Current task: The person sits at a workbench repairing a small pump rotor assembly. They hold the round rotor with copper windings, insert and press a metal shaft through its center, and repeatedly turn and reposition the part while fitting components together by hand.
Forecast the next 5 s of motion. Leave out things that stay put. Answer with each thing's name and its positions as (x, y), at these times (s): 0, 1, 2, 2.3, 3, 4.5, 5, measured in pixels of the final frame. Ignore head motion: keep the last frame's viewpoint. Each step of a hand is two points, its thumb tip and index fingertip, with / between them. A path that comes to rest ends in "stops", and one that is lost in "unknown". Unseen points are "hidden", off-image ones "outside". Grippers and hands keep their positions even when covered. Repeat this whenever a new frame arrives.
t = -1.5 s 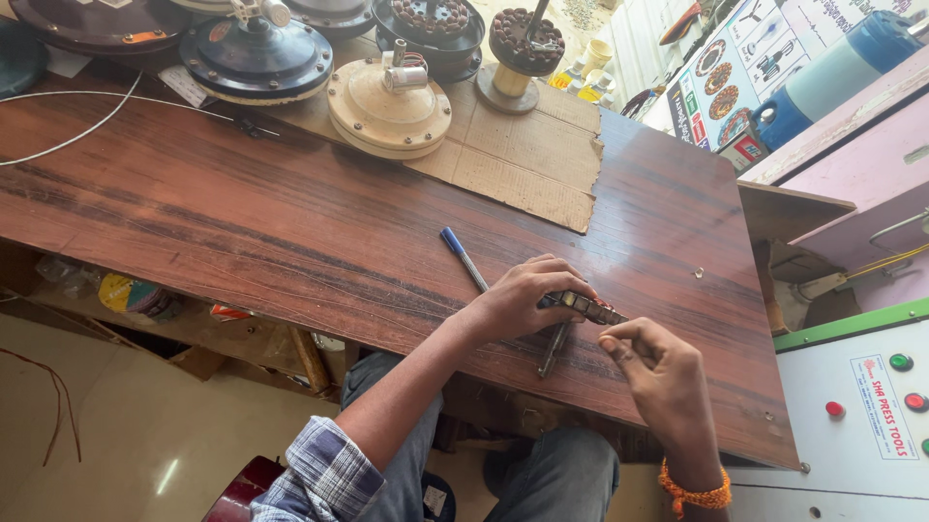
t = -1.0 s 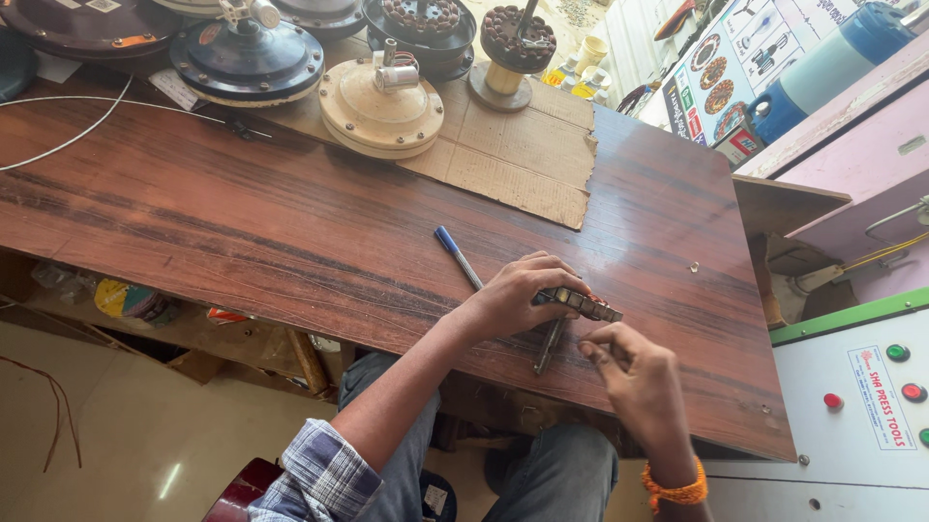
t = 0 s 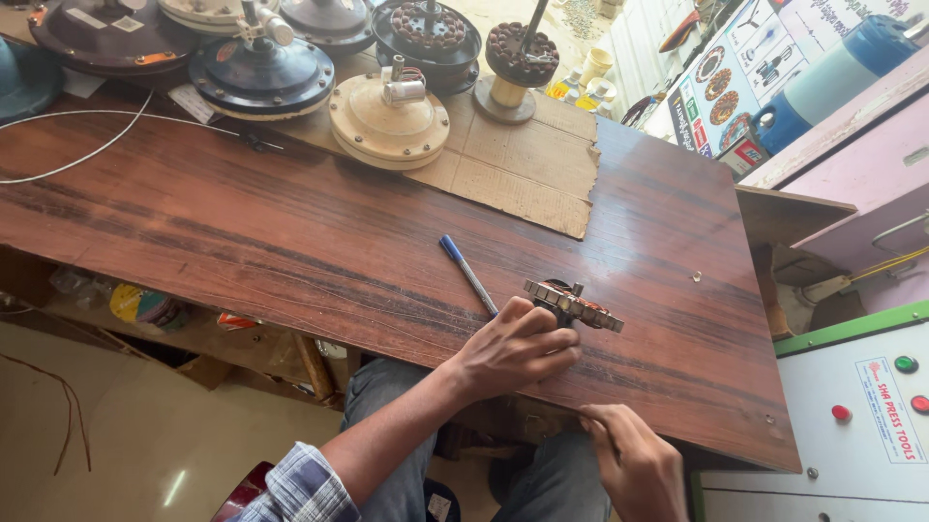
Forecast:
left hand: (561, 364)/(575, 352) (581, 317)/(579, 312) (575, 327)/(601, 300) (566, 320)/(595, 296) (537, 331)/(554, 300) (524, 368)/(552, 353) (555, 364)/(559, 353)
right hand: (588, 416)/(588, 403) (626, 275)/(632, 272) (609, 355)/(606, 348) (562, 364)/(566, 357) (532, 365)/(533, 353) (542, 387)/(537, 370) (613, 389)/(612, 374)

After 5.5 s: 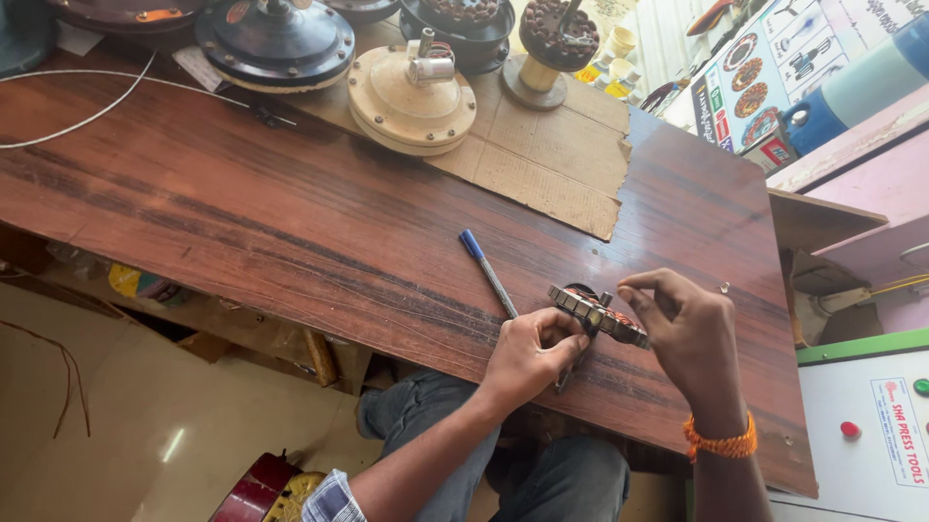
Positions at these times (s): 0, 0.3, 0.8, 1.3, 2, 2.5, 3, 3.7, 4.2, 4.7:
round rotor with copper windings and shaft: (599, 316) (601, 318) (609, 327) (607, 324) (603, 323) (600, 320) (590, 313) (584, 304) (607, 320) (595, 319)
thin copper wire: hidden (627, 292) (657, 314) (626, 343) (641, 348) hidden hidden hidden hidden hidden
left hand: (583, 339)/(583, 334) (590, 336)/(588, 329) (600, 342)/(625, 309) (595, 335)/(613, 309) (590, 335)/(608, 309) (589, 329)/(607, 306) (567, 379)/(587, 361) (581, 326)/(579, 329) (604, 345)/(619, 300) (590, 333)/(615, 303)
right hand: (627, 290)/(628, 284) (641, 284)/(646, 283) (694, 319)/(689, 312) (634, 363)/(627, 351) (647, 363)/(643, 355) (586, 366)/(583, 356) (591, 405)/(587, 389) (608, 285)/(605, 279) (657, 297)/(662, 296) (647, 342)/(641, 334)

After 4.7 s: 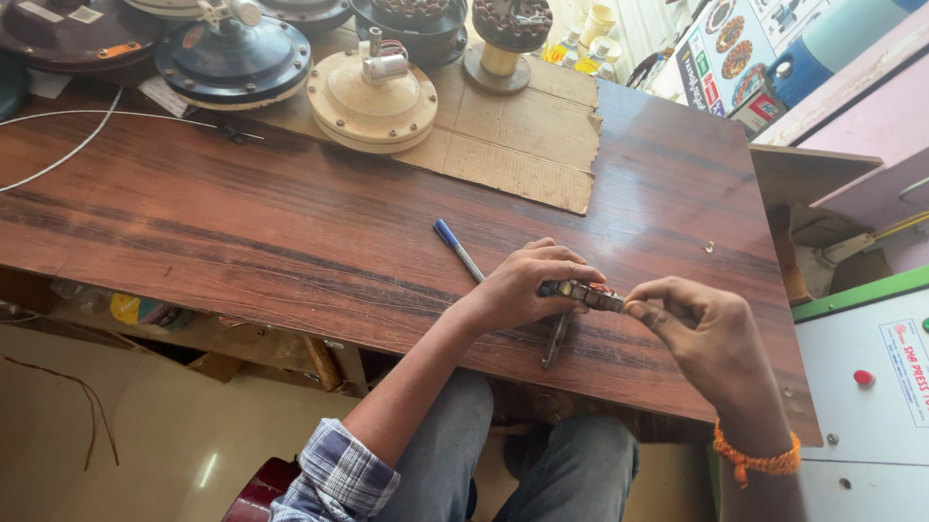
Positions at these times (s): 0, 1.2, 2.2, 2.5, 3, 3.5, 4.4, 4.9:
thin copper wire: hidden hidden hidden hidden (623, 258) (635, 282) hidden hidden
left hand: (581, 309)/(602, 276) (581, 337)/(568, 328) (583, 308)/(578, 303) (583, 302)/(578, 297) (586, 313)/(580, 307) (582, 306)/(597, 276) (576, 332)/(597, 322) (572, 324)/(564, 316)
right hand: (637, 311)/(631, 303) (620, 355)/(621, 347) (616, 249)/(618, 250) (621, 239)/(623, 238) (644, 252)/(648, 252) (664, 286)/(657, 281) (579, 357)/(577, 337) (615, 324)/(614, 317)

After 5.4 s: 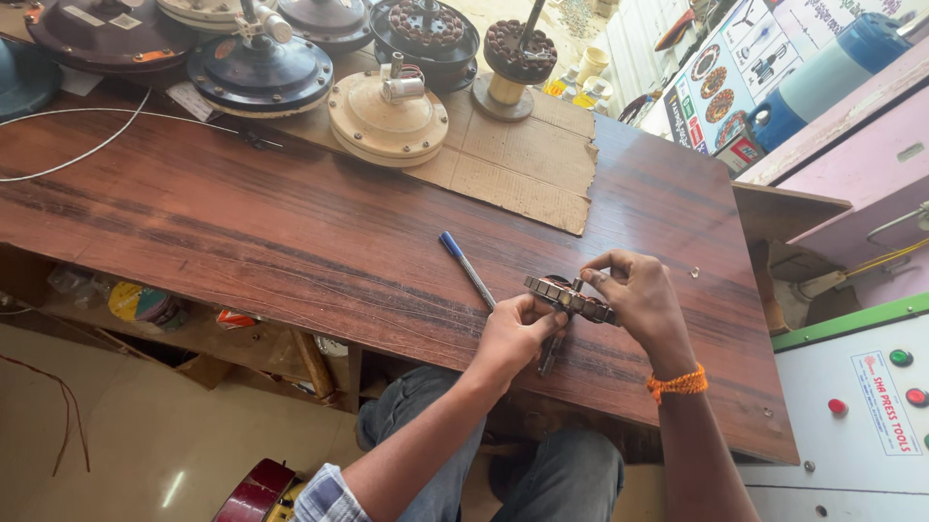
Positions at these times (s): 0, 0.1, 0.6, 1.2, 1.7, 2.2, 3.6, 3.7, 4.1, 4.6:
left hand: (562, 316)/(561, 319) (570, 310)/(569, 311) (585, 327)/(613, 259) (575, 321)/(594, 291) (555, 353)/(562, 344) (569, 324)/(564, 326) (571, 320)/(605, 292) (568, 316)/(602, 289) (560, 313)/(599, 279) (549, 351)/(550, 340)
right hand: (589, 277)/(591, 276) (597, 276)/(599, 272) (664, 293)/(663, 293) (579, 367)/(574, 358) (581, 391)/(573, 379) (580, 279)/(582, 275) (580, 341)/(580, 334) (567, 344)/(567, 338) (560, 362)/(563, 354) (596, 390)/(594, 378)

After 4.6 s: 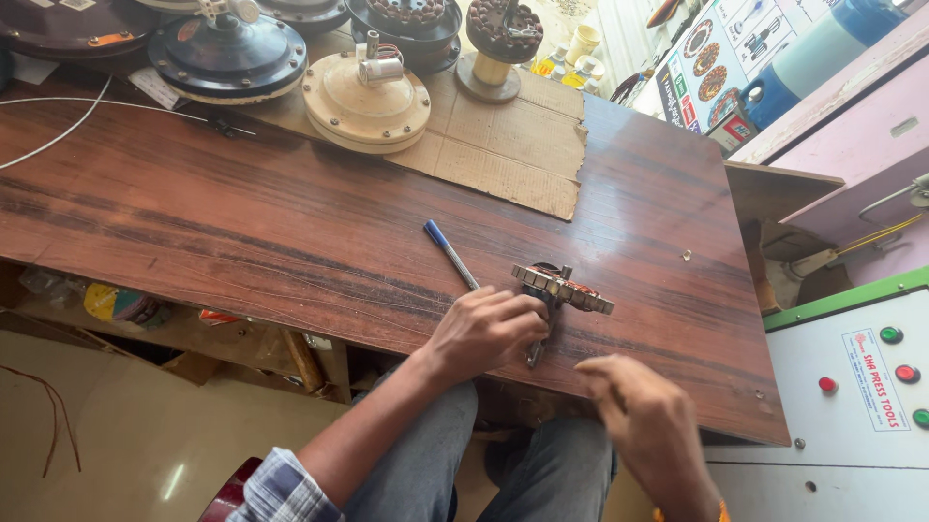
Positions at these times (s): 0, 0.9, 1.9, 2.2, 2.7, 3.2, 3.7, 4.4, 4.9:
round rotor with copper windings and shaft: (563, 290) (566, 289) (573, 295) (571, 295) (562, 292) (562, 292) (562, 292) (580, 305) (583, 307)
gray marker pen with blue cap: (451, 255) (451, 255) (451, 255) (451, 255) (443, 253) (632, 454) (636, 415) (644, 338) (630, 335)
left hand: (540, 339)/(541, 327) (567, 304)/(557, 300) (566, 311)/(591, 283) (566, 310)/(594, 283) (426, 256)/(424, 242) (579, 454)/(572, 441) (535, 425)/(508, 428) (574, 329)/(586, 300) (583, 328)/(593, 304)
right hand: (588, 377)/(586, 365) (623, 255)/(628, 251) (591, 350)/(584, 337) (555, 365)/(551, 359) (549, 435)/(561, 419) (594, 450)/(580, 409) (706, 481)/(672, 433) (610, 335)/(617, 318) (607, 337)/(611, 321)

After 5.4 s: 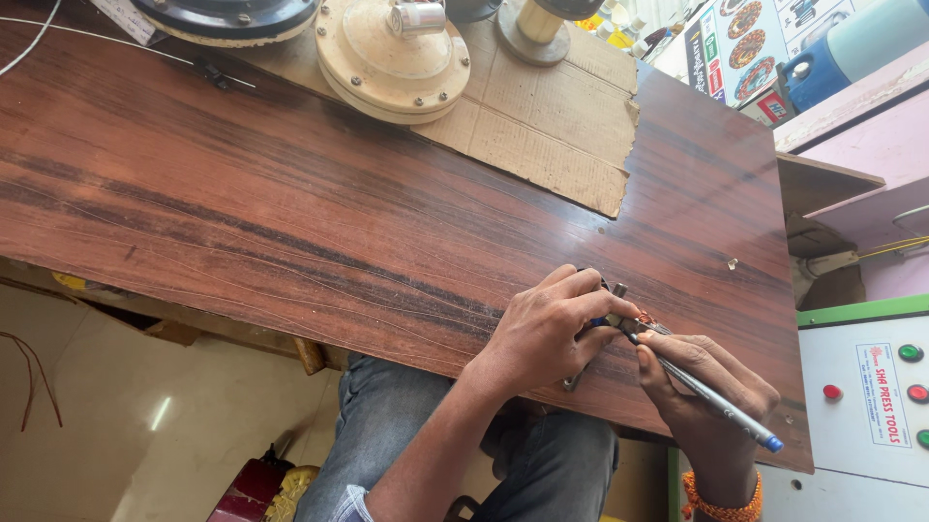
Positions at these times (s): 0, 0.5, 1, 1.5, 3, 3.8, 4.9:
gray marker pen with blue cap: (704, 391) (710, 385) (716, 385) (736, 463) (611, 351) (447, 218) (453, 229)
left hand: (617, 337)/(630, 313) (620, 337)/(630, 312) (620, 334)/(637, 306) (580, 370)/(641, 274) (542, 294)/(614, 273) (447, 205)/(428, 176) (528, 387)/(551, 383)
right hand: (642, 349)/(652, 334) (646, 345)/(654, 330) (651, 348)/(656, 336) (711, 457)/(693, 401) (575, 328)/(581, 326) (619, 368)/(613, 366) (562, 369)/(555, 363)

